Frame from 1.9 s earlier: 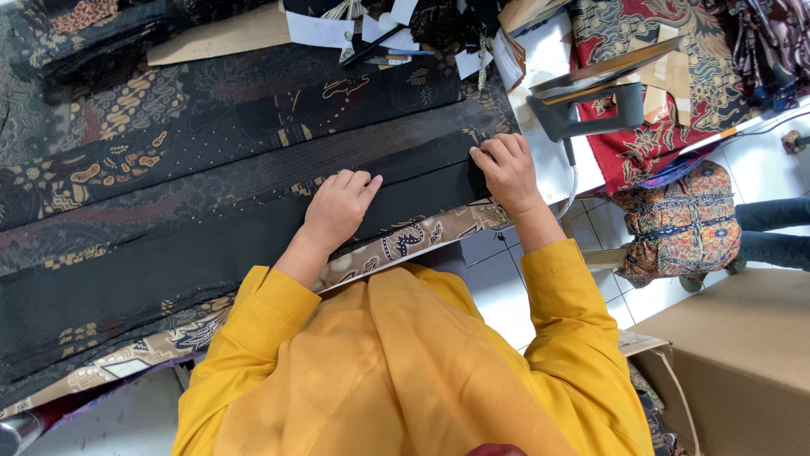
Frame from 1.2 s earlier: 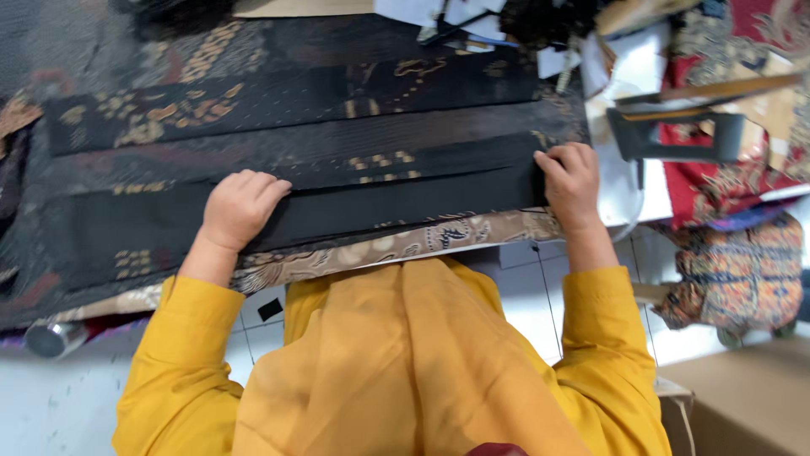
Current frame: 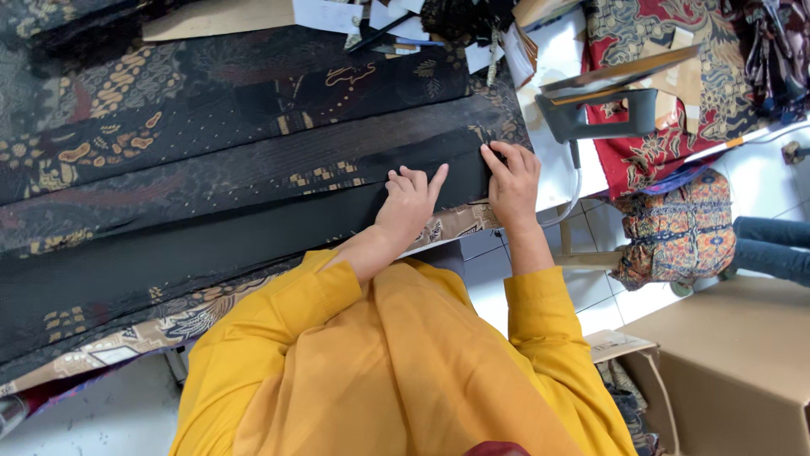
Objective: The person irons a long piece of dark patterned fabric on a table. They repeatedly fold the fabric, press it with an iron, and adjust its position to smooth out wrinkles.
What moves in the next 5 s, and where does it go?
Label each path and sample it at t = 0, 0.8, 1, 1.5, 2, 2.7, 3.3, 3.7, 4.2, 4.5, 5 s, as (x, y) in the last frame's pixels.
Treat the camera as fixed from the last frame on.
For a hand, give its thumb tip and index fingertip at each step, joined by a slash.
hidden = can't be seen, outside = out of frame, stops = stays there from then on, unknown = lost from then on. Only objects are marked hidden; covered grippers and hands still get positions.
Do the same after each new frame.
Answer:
grey electric iron: (605, 104) (573, 104) (543, 152) (458, 156) (427, 164) (361, 176) (367, 173) (466, 148) (312, 194) (243, 211) (158, 236)
dark batik fabric strip: (259, 231) (252, 233) (258, 234) (250, 233) (242, 240) (243, 243) (233, 246) (226, 244) (231, 245) stops
left hand: (415, 190)/(441, 163) (426, 184)/(460, 157) (429, 194)/(454, 161) (308, 209)/(318, 196) (272, 229)/(278, 209) (174, 253)/(180, 234) (161, 257)/(167, 234) (162, 253)/(169, 229) (150, 264)/(153, 240) (129, 274)/(128, 254) (38, 304)/(34, 288)
right hand: (496, 172)/(485, 149) (574, 97)/(602, 88) (515, 129)/(542, 132) (418, 151)/(442, 147) (385, 162)/(409, 156) (341, 198)/(364, 164) (347, 192)/(374, 158) (450, 154)/(484, 130) (295, 207)/(320, 174) (225, 228)/(242, 188) (141, 250)/(150, 207)

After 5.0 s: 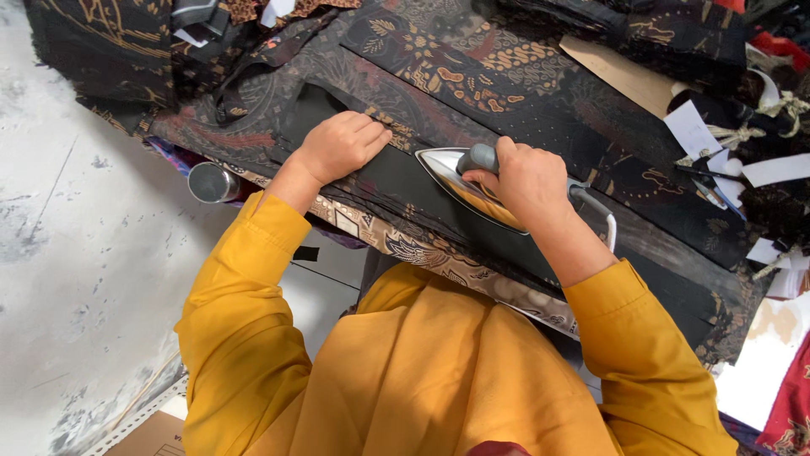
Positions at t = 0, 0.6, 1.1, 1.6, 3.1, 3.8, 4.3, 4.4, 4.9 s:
grey electric iron: (483, 181) (441, 150) (390, 117) (349, 99) outside outside stops
dark batik fabric strip: (468, 222) (467, 211) (451, 198) (448, 196) (476, 212) (462, 222) (473, 283) (503, 252) (542, 131)
left hand: (376, 144)/(387, 133) (327, 112)/(335, 105) (288, 84)/(294, 77) (269, 83)/(276, 71) (349, 140)/(357, 133) (382, 166)/(382, 163) (291, 169)/(294, 164) (318, 126)/(319, 122) (348, 16)/outside
right hand: (463, 178)/(506, 162) (424, 145)/(464, 128) (371, 112)/(411, 94) (329, 97)/(367, 74) outside (669, 331)/(682, 328) (717, 395)/(723, 386) (747, 352)/(749, 346) (736, 237)/(746, 236)

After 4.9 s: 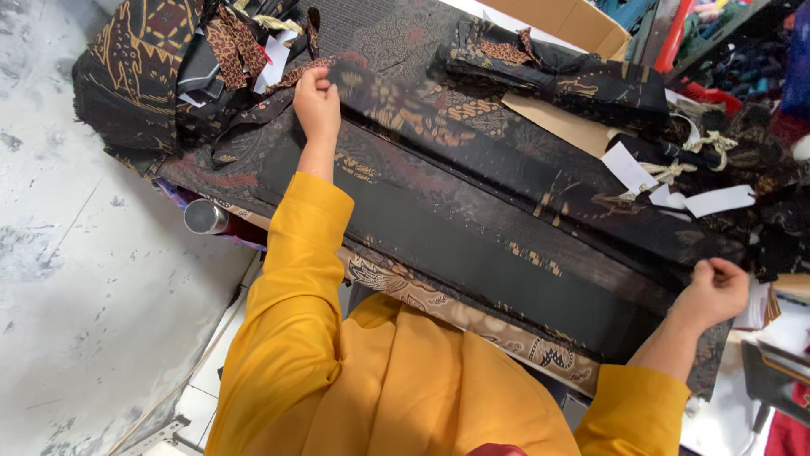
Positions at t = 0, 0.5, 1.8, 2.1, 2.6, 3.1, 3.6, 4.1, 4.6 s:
grey electric iron: (778, 374) (778, 374) (778, 374) (778, 374) (778, 374) (778, 374) (778, 374) (778, 374) (792, 392)
dark batik fabric strip: (513, 171) (500, 178) stops
left hand: (330, 82)/(323, 66) (328, 100)/(315, 66) (526, 265)/(528, 252) (525, 272)/(524, 264) (532, 275)/(534, 271) (572, 312)/(592, 304) (575, 320)/(597, 312) (581, 332)/(645, 337) (582, 327)/(645, 335)
right hand: (704, 260)/(713, 258) (704, 288)/(707, 281) (569, 285)/(575, 281) (568, 290)/(574, 285) (585, 303)/(590, 301) (674, 358)/(671, 350) (682, 377)/(680, 353) (696, 395)/(706, 378) outside

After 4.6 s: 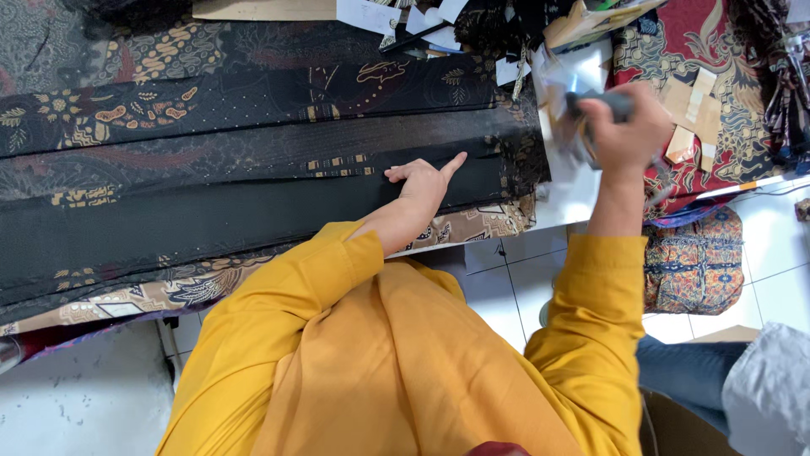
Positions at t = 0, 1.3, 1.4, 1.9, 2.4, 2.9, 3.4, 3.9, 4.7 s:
grey electric iron: (576, 111) (411, 146) (389, 147) (349, 157) (300, 170) (239, 177) (231, 178) (190, 185) (104, 205)
left hand: (412, 183)/(461, 149) (247, 199)/(257, 184) (245, 198)/(254, 184) (144, 222)/(155, 204) (120, 234)/(124, 214) (78, 233)/(65, 230) (34, 240)/(26, 237) (18, 249)/(19, 234) outside
right hand: (586, 97)/(611, 99) (378, 164)/(408, 135) (359, 168)/(385, 136) (315, 178)/(340, 142) (266, 195)/(285, 158) (199, 205)/(207, 163) (194, 202)/(198, 162) (152, 209)/(152, 167) (52, 233)/(46, 189)

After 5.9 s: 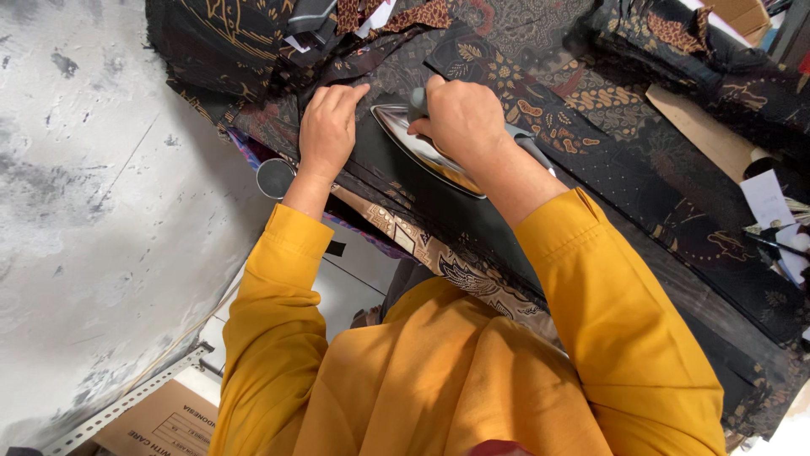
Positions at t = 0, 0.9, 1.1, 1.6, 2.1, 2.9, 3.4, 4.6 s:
grey electric iron: (433, 139) (422, 143) (441, 165) (493, 209) (778, 393) outside stops
dark batik fabric strip: (500, 247) (494, 257) (496, 256) (502, 257) (534, 254) (530, 272) (525, 314) (603, 182)
left hand: (353, 106)/(365, 87) (350, 105)/(359, 86) (348, 112)/(367, 116) (351, 110)/(367, 116) (367, 107)/(378, 93) (563, 276)/(561, 262) (391, 210)/(393, 210) (456, 56)/(457, 26)
right hand: (410, 132)/(442, 104) (403, 139)/(434, 112) (430, 165)/(462, 142) (484, 210)/(523, 194) outside (766, 431)/(773, 437) outside (786, 341)/(793, 335)

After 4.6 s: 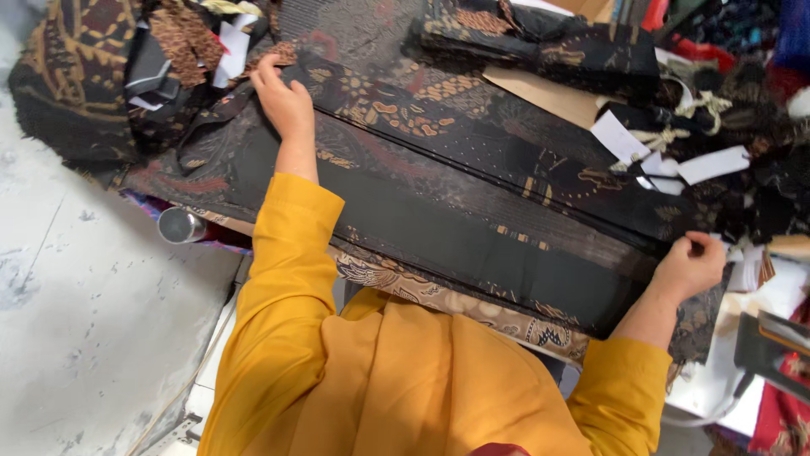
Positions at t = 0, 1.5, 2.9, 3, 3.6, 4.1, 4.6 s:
grey electric iron: (775, 355) (775, 355) (775, 355) (775, 355) (775, 355) (793, 364) (690, 335)
dark batik fabric strip: (437, 241) (423, 231) (419, 236) (416, 235) (419, 230) (411, 229) (408, 229)
left hand: (292, 82)/(276, 57) (530, 256)/(532, 245) (537, 281)/(558, 271) (541, 288)/(573, 277) (590, 305)/(644, 302) (584, 302)/(646, 302) (579, 304)/(637, 303)
right hand: (687, 244)/(690, 236) (585, 269)/(588, 270) (677, 335)/(673, 317) (680, 340)/(679, 319) (684, 348)/(687, 324) outside (707, 323)/(744, 337)

